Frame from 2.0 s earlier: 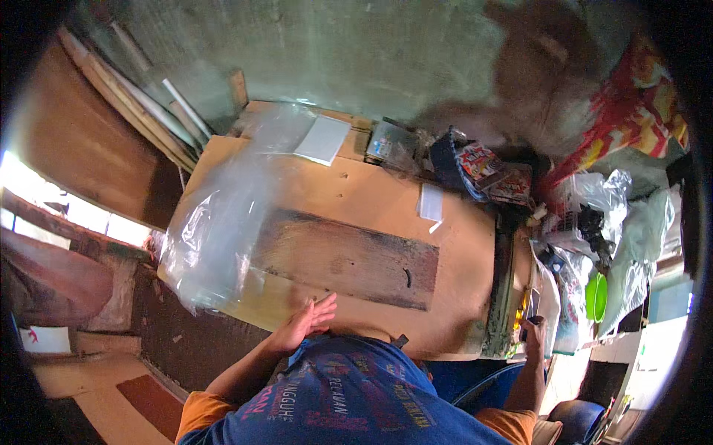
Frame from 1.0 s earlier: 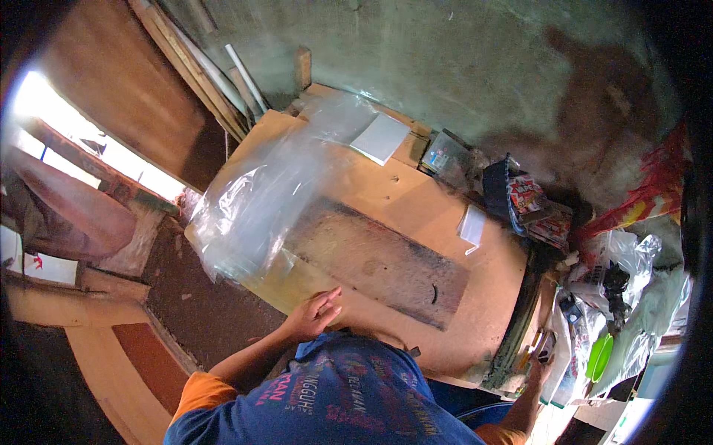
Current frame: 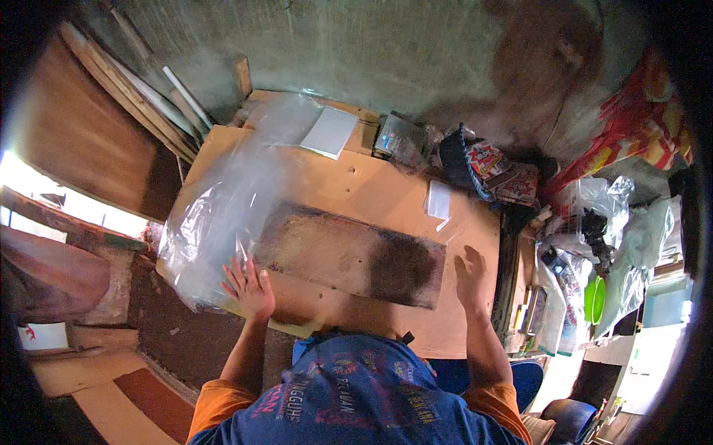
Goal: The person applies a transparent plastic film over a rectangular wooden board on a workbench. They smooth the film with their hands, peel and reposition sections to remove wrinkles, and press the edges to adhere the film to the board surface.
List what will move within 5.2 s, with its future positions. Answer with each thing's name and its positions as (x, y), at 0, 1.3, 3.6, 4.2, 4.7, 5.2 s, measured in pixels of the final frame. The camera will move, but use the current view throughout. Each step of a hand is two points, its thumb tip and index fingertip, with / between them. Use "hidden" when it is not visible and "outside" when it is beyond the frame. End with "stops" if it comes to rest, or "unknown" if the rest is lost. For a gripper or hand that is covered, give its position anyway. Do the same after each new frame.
clear plastic film sheet: hidden (310, 286) (343, 346) (345, 348) (348, 356) (370, 326)
left hand: (263, 273)/(246, 255) (258, 281)/(239, 265) (331, 343)/(333, 335) (332, 353)/(333, 347) (364, 387)/(367, 379) (343, 384)/(344, 379)
right hand: (457, 259)/(467, 249) (341, 311)/(336, 310) (362, 331)/(364, 335) (356, 342)/(356, 318) (341, 352)/(332, 341) (414, 270)/(410, 269)

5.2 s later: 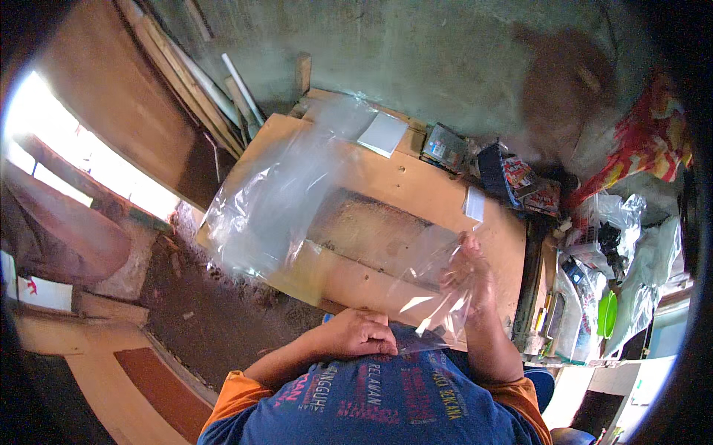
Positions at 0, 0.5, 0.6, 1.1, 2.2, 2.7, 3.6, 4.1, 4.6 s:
clear plastic film sheet: (426, 291) (384, 296) (381, 290) (387, 281) (393, 242) (394, 238) (409, 228) (394, 224) (400, 227)
left hand: (392, 351)/(392, 347) (369, 268)/(381, 257) (368, 262)/(376, 251) (376, 253)/(381, 250) (366, 153)/(374, 138) (378, 141)/(377, 131) (381, 221)/(388, 228) (360, 191)/(360, 193) (373, 260)/(379, 233)
right hand: (468, 241)/(463, 241) (419, 287)/(411, 280) (418, 287)/(411, 282) (427, 290)/(425, 284) (417, 250)/(414, 254) (416, 252)/(413, 256) (431, 251)/(424, 250) (439, 232)/(432, 236) (437, 230)/(451, 218)

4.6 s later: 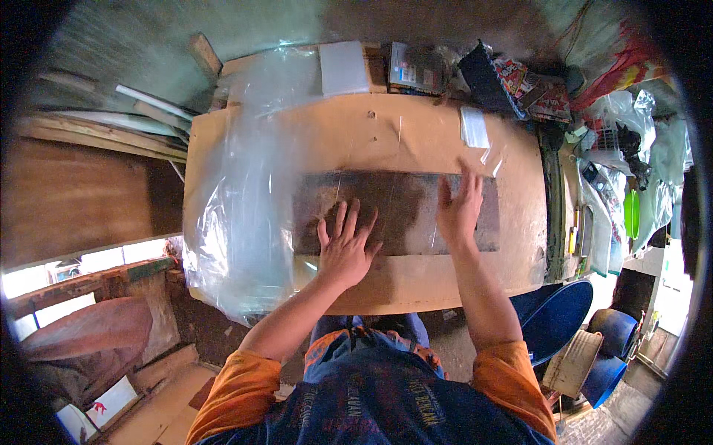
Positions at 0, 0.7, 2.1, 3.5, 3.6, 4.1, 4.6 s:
small clear plastic piece: (491, 160) (491, 160) (490, 158) (489, 147) (490, 148) (518, 142) (440, 298)
left hand: (378, 243)/(374, 210) (376, 239)/(371, 206) (345, 310)/(325, 278) unknown
right hand: (441, 184)/(454, 164) (410, 257)/(421, 226) (487, 154)/(496, 154) (489, 147)/(498, 140) (489, 147)/(497, 141) (514, 138)/(518, 141) (444, 296)/(455, 269)

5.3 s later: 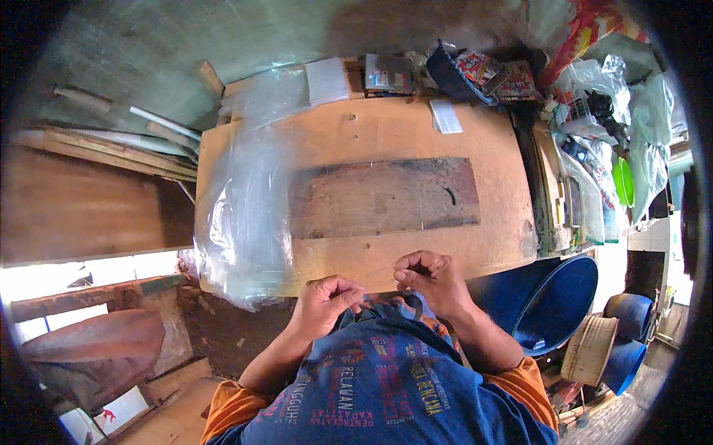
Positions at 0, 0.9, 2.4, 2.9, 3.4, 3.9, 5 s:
small curved black stick: (452, 196) (452, 196) (452, 196) (451, 195) (464, 196) (396, 224) (456, 187)
small clear plastic piece: (381, 287) (379, 280) (384, 246) hidden hidden hidden hidden
left hand: (361, 295)/(363, 295) (377, 269)/(375, 272) (384, 265)/(381, 241) (395, 267)/(385, 238) stops
right hand: (397, 273)/(396, 270) (383, 288)/(382, 289) (388, 253)/(385, 257) (447, 208)/(456, 203) (465, 199)/(469, 197) (410, 230)/(409, 224) (461, 192)/(462, 190)

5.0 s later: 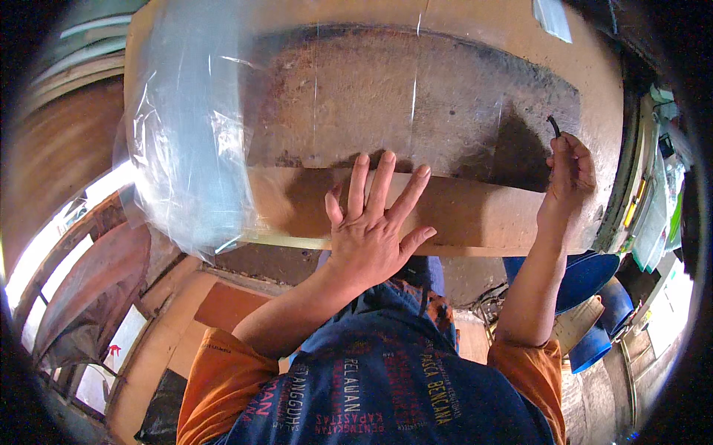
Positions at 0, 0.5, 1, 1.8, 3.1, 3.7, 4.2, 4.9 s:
clear plastic film sheet: (414, 95) (414, 95) (414, 95) (407, 125) (384, 347) (305, 404) (249, 349) (397, 118)
small curved black stick: (556, 129) (544, 101) (550, 87) stops
left hand: (430, 230)/(420, 171) (425, 230)/(412, 169) (402, 257)/(394, 205) (360, 215)/(380, 203) (285, 355)/(359, 331) (245, 443)/(246, 428) (72, 289)/(90, 257) (360, 158)/(352, 104)
right hand: (559, 140)/(558, 135) (550, 118)/(548, 113) (552, 119)/(552, 120) (435, 204)/(429, 217) (431, 359)/(427, 353) (444, 384)/(515, 368) (450, 345)/(448, 332) (479, 111)/(496, 96)

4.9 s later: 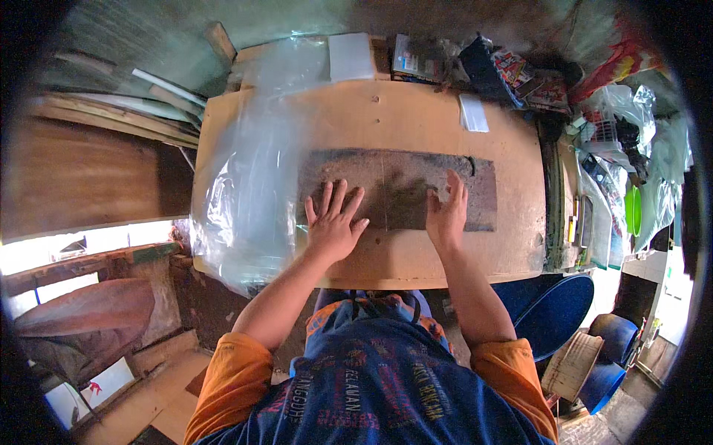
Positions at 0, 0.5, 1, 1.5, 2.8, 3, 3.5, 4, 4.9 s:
small clear plastic piece: hidden hidden hidden hidden hidden hidden (470, 115) (472, 112) (383, 281)
left hand: (364, 222)/(360, 190) (358, 214)/(355, 180) (345, 271)/(335, 236) (336, 282)/(320, 249) unknown
right hand: (430, 188)/(439, 178) (424, 216)/(432, 192) (485, 128)/(495, 130) (473, 120)/(484, 118) (476, 118)/(478, 107) (471, 116)/(482, 111) (469, 112)/(471, 112) (479, 99)/(473, 104) (386, 293)/(392, 283)

